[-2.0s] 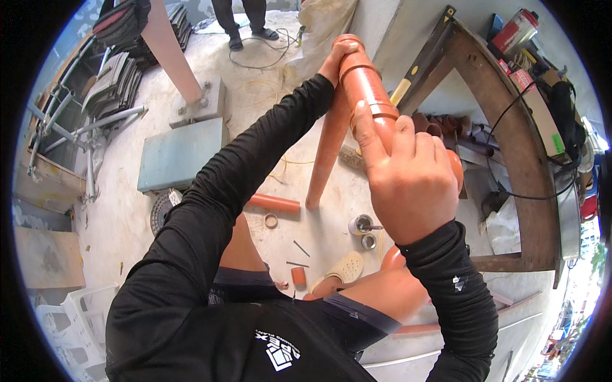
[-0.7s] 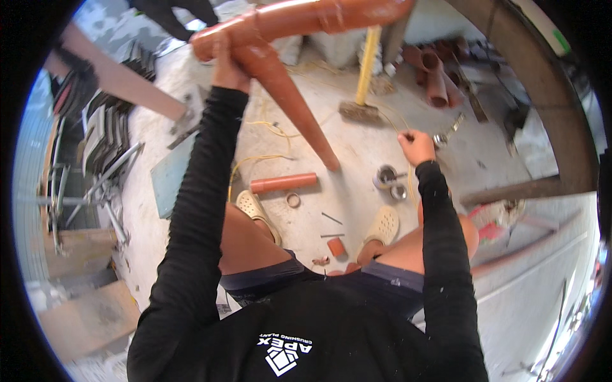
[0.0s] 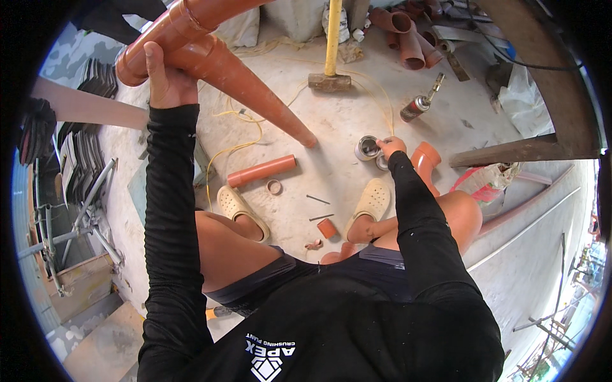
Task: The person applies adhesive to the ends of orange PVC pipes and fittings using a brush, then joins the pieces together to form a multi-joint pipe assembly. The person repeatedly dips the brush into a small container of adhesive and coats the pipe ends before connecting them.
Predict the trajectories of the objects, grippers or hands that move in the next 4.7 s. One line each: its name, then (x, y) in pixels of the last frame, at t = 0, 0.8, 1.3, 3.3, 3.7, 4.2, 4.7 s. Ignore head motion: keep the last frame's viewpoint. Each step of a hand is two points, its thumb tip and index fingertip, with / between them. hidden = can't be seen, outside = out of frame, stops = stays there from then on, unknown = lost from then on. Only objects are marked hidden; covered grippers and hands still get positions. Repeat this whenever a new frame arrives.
dark-handled paintbrush with yellow bristles: (378, 144) (391, 144) (384, 142) (378, 155) stops
left hand: (143, 49)/(175, 18) (134, 50)/(166, 20) (140, 41)/(169, 20) (147, 33)/(173, 17) (149, 27)/(173, 12) stops
right hand: (377, 139)/(385, 140) (406, 137)/(409, 141) (396, 137)/(396, 139) (383, 161)/(385, 155) (387, 156)/(391, 157) (390, 159)/(398, 164) (394, 156)/(404, 161)

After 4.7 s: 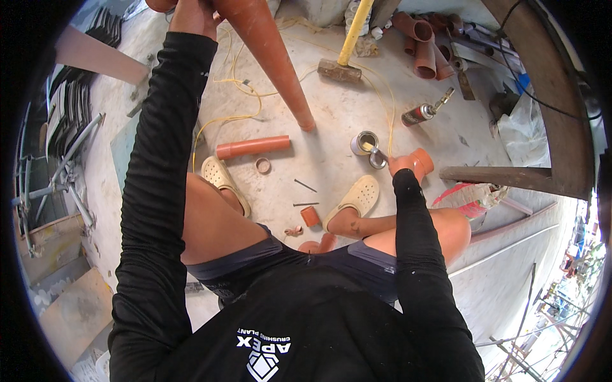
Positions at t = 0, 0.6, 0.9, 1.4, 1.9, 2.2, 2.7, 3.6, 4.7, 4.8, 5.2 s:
right hand: (390, 156)/(398, 163) (395, 154)/(403, 163) (389, 150)/(392, 154) (374, 166)/(377, 164) (377, 161)/(377, 159) (389, 153)/(390, 158) (398, 157)/(400, 167) (395, 151)/(401, 159) (394, 149)/(399, 153) stops

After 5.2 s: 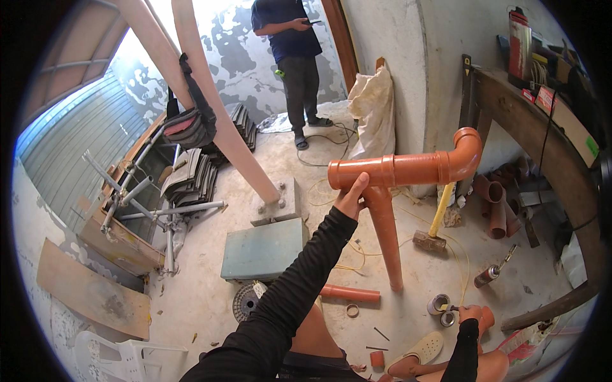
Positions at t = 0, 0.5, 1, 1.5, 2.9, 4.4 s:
dark-handled paintbrush with yellow bristles: (454, 308) (455, 308) (454, 307) (455, 307) (450, 309) (470, 270)
left hand: (360, 175)/(364, 171) (358, 175)/(363, 172) (360, 175)/(363, 172) (360, 175)/(363, 173) (349, 160)/(356, 156) (351, 165)/(362, 162)
right hand: (461, 309)/(465, 312) (461, 308)/(464, 311) (462, 308)/(464, 312) (462, 307)/(465, 311) (457, 309)/(456, 316) (489, 276)/(484, 277)

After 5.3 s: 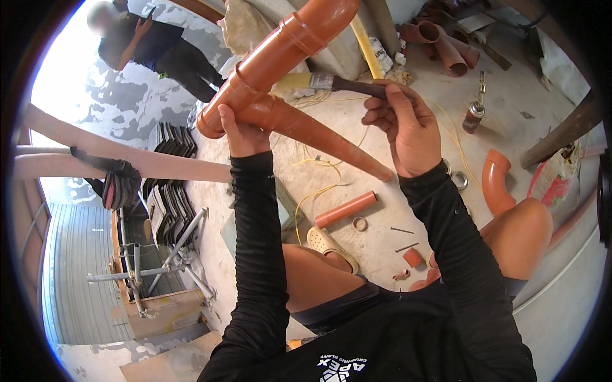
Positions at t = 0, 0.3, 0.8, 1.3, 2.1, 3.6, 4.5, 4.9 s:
orange PVC pipe assembly with tee and elbow: (271, 112) (271, 111) (278, 112) (288, 110) (285, 110) (327, 153) (355, 202) (327, 170)
dark-handled paintbrush with yellow bristles: (337, 84) (337, 79) (331, 91) (289, 17) (299, 87) outside (348, 54) (355, 61)
left hand: (214, 110)/(240, 87) (214, 108)/(241, 87) (219, 106)/(246, 86) (240, 102)/(256, 88) (239, 103)/(256, 90) (298, 176)/(284, 137) (375, 238)/(328, 178) (346, 192)/(304, 151)
right hand: (391, 88)/(375, 84) (382, 88)/(366, 84) (394, 96)/(373, 96) outside (351, 94)/(343, 73) outside outside outside

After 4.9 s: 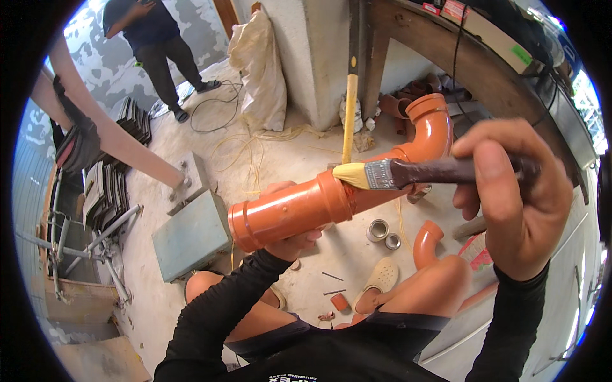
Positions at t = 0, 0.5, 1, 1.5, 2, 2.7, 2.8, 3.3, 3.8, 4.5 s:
orange PVC pipe assembly with tee and elbow: (311, 212) (286, 174) (279, 178) (248, 174) (239, 189) (235, 194) (245, 180) (250, 154) (256, 157) (262, 164)
dark-handled paintbrush with yellow bristles: (421, 173) (419, 199) (278, 260) (355, 187) (306, 174) (287, 193) (328, 231) (318, 172) (319, 181) (307, 161)
left hand: (324, 234)/(293, 190) (291, 184)/(278, 160) (265, 167)/(258, 142) (193, 169)/(217, 135) (184, 173)/(224, 158) (179, 176)/(237, 152) (187, 168)/(231, 139) (209, 150)/(233, 122) (215, 150)/(234, 126) (233, 157)/(235, 133)
right hand: (491, 148)/(469, 148) (465, 242)/(458, 212) (286, 261)/(285, 256) (386, 210)/(376, 200) (336, 186)/(329, 175) (312, 218)/(309, 205) (314, 228)/(310, 219) (323, 194)/(314, 180) (333, 199)/(315, 189) (345, 188)/(332, 157)

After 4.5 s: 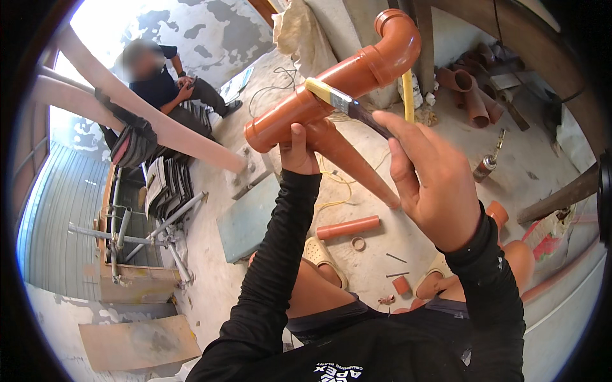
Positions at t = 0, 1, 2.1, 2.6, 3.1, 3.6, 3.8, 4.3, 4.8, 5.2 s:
orange PVC pipe assembly with tee and elbow: (320, 135) (316, 128) (320, 127) (310, 130) (308, 133) (303, 134) (291, 130) (319, 98) (351, 169) (357, 181)
dark-handled paintbrush with yellow bristles: (352, 110) (394, 135) (460, 182) (456, 188) (452, 209) (445, 209) stops
left hand: (290, 129)/(291, 107) (284, 117)/(286, 102) (281, 115)/(294, 97) (255, 111)/(254, 115) (252, 128)/(270, 102) (254, 125)/(282, 104) (230, 124)/(270, 106) (263, 139)/(224, 122) (334, 159)/(328, 161) (343, 169)/(336, 174)
right hand: (402, 147)/(384, 114) (426, 176)/(416, 144) (468, 178)/(469, 179) (468, 199)/(465, 201) (460, 217)/(461, 224) (377, 201)/(392, 168) (359, 207)/(371, 180) (409, 182)/(413, 156) (449, 194)/(450, 169) (446, 202)/(447, 181)

